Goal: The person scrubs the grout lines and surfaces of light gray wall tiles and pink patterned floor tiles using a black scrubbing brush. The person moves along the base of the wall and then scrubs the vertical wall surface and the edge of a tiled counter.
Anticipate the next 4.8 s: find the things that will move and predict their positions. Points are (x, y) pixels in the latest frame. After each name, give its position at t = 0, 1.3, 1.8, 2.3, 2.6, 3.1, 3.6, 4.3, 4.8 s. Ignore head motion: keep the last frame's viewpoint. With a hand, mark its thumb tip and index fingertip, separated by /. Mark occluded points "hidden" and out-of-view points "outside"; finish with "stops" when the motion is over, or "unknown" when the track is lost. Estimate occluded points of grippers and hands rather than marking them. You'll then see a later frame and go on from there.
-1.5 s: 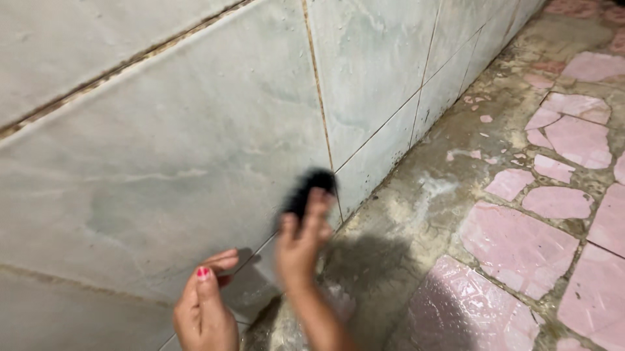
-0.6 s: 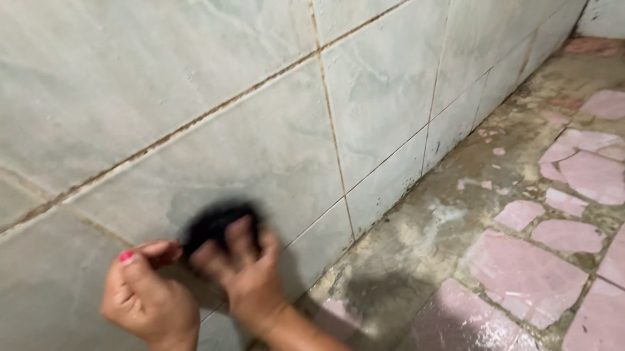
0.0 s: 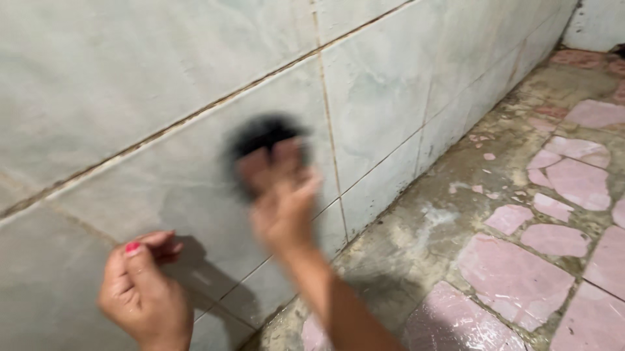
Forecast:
black scrubbing brush: (268, 151) (305, 172) (322, 202) (378, 168) (342, 153) (334, 225) (313, 253) (353, 256) (368, 258)
left hand: (134, 244)/(162, 236) (152, 206)/(182, 206) (206, 198)/(228, 193) (306, 134)/(316, 139) (320, 144)/(331, 147) (307, 179)/(321, 186) (289, 198)/(308, 208) (329, 228)/(341, 239) (349, 214)/(356, 228)
right hand: (264, 187)/(280, 152) (296, 203)/(301, 173) (309, 213)/(323, 198) (365, 162)/(387, 149) (323, 178)/(348, 155) (328, 230)/(349, 222) (302, 266)/(326, 247) (366, 278)/(355, 261) (372, 249)/(372, 236)

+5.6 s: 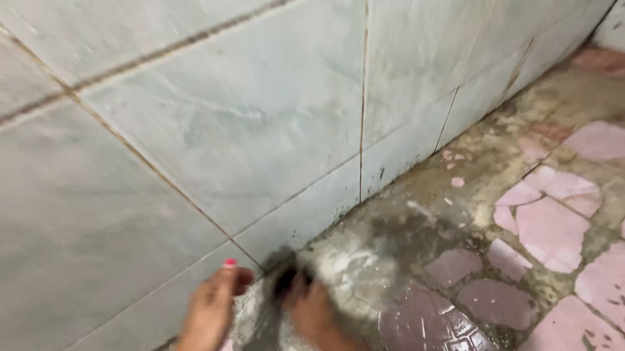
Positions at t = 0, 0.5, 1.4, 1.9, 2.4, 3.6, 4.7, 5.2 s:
black scrubbing brush: (291, 283) (311, 288) (371, 237) (377, 303) (386, 339) (401, 282) (454, 294) (423, 304)
left hand: (232, 261)/(250, 273) (288, 242)/(302, 257) (305, 263)/(317, 275) (361, 244)/(371, 256) (421, 238)/(430, 257) (402, 209)/(414, 228) (398, 210)/(411, 229) (395, 217)/(404, 234)
right hand: (316, 271)/(325, 260) (336, 269)/(336, 253) (379, 233)/(382, 232) (404, 284)/(404, 268) (403, 340)/(416, 327) (394, 297)/(396, 280) (424, 304)/(428, 288) (409, 320)/(415, 303)

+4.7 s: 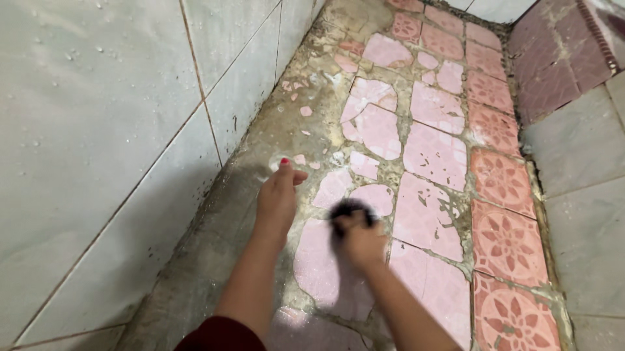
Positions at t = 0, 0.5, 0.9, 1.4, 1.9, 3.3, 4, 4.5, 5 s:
black scrubbing brush: (352, 218) (333, 243) (303, 291) (307, 295) (459, 295) (364, 243) (550, 330) (489, 315) (460, 335)
left hand: (285, 164)/(303, 178) (280, 173)/(293, 186) (292, 190)/(301, 203) (301, 191)/(309, 204) (322, 198)/(328, 209) (327, 210)/(335, 218) (356, 230)/(360, 240) (367, 226)/(369, 238) (356, 214)/(361, 225)
right hand: (333, 242)/(329, 225) (328, 265)/(327, 246) (314, 295)/(310, 280) (317, 319)/(306, 300) (437, 311)/(433, 289) (378, 269)/(367, 257) (518, 328)/(524, 308) (478, 331)/(478, 303) outside/(452, 323)

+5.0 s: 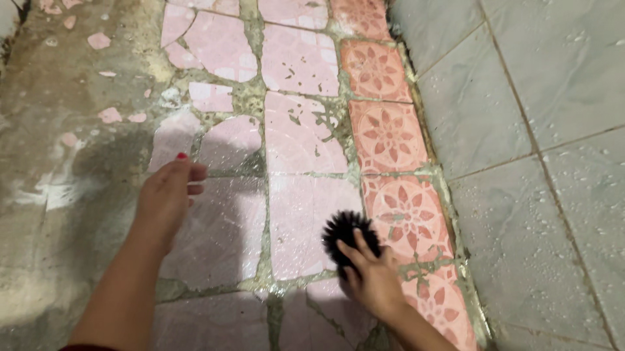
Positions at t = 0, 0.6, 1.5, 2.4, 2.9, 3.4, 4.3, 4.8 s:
black scrubbing brush: (351, 240) (397, 212) (382, 265) (354, 297) (323, 307) (307, 315) outside outside
left hand: (182, 161)/(203, 171) (210, 165)/(228, 176) (298, 150)/(313, 164) (291, 209)/(306, 217) (301, 221)/(309, 231) (316, 248)/(319, 253) (338, 263)/(343, 265) (349, 268)/(352, 266)
right hand: (350, 260)/(341, 232) (390, 233)/(388, 210) (364, 288)/(363, 257) (340, 324)/(352, 289) (316, 342)/(309, 320) outside/(301, 335) outside/(442, 349) outside

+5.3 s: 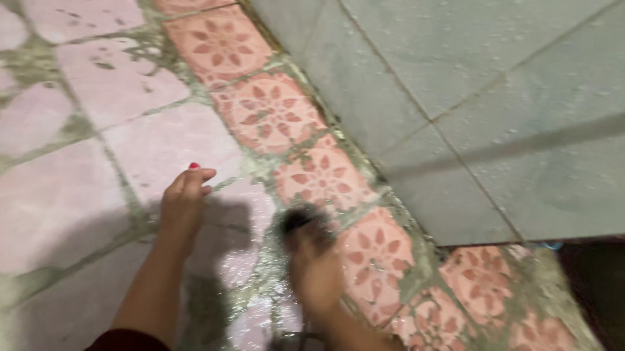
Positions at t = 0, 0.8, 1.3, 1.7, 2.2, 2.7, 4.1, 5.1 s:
black scrubbing brush: (306, 229) (437, 261) (414, 228) (436, 196) (485, 212) outside (520, 16) outside
left hand: (196, 169)/(214, 174) (252, 155)/(264, 163) (255, 162)/(267, 171) (254, 145)/(268, 152) (333, 165)/(331, 176) (411, 149)/(397, 162) (349, 43)/(349, 56) outside/(274, 15)
right hand: (318, 244)/(315, 231) (421, 265)/(433, 245) (391, 243)/(395, 220) (452, 227)/(421, 205) (508, 243)/(471, 216) outside/(619, 169) (504, 81)/(484, 55) outside

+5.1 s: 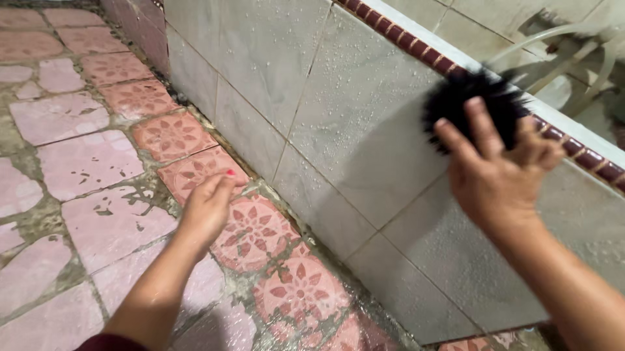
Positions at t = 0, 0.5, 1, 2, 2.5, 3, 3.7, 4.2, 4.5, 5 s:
black scrubbing brush: (476, 114) (361, 176) (324, 180) (293, 221) (269, 215) (200, 213) (241, 177) (265, 200) (344, 277) (348, 280)
left hand: (230, 173)/(242, 181) (207, 198)/(220, 201) (235, 204)/(244, 210) (223, 155)/(223, 161) (215, 157)/(223, 163) (201, 135)/(210, 139) (238, 140)/(246, 149) (261, 170)/(268, 180) (262, 183)/(267, 193) (278, 177)/(283, 192)
right hand: (462, 155)/(450, 135) (369, 215)/(346, 199) (331, 216)/(313, 199) (289, 236)/(279, 218) (268, 231)/(261, 205) (225, 199)/(235, 184) (229, 191)/(235, 174) (251, 218)/(256, 201) (334, 293)/(343, 270) (339, 297)/(343, 270)

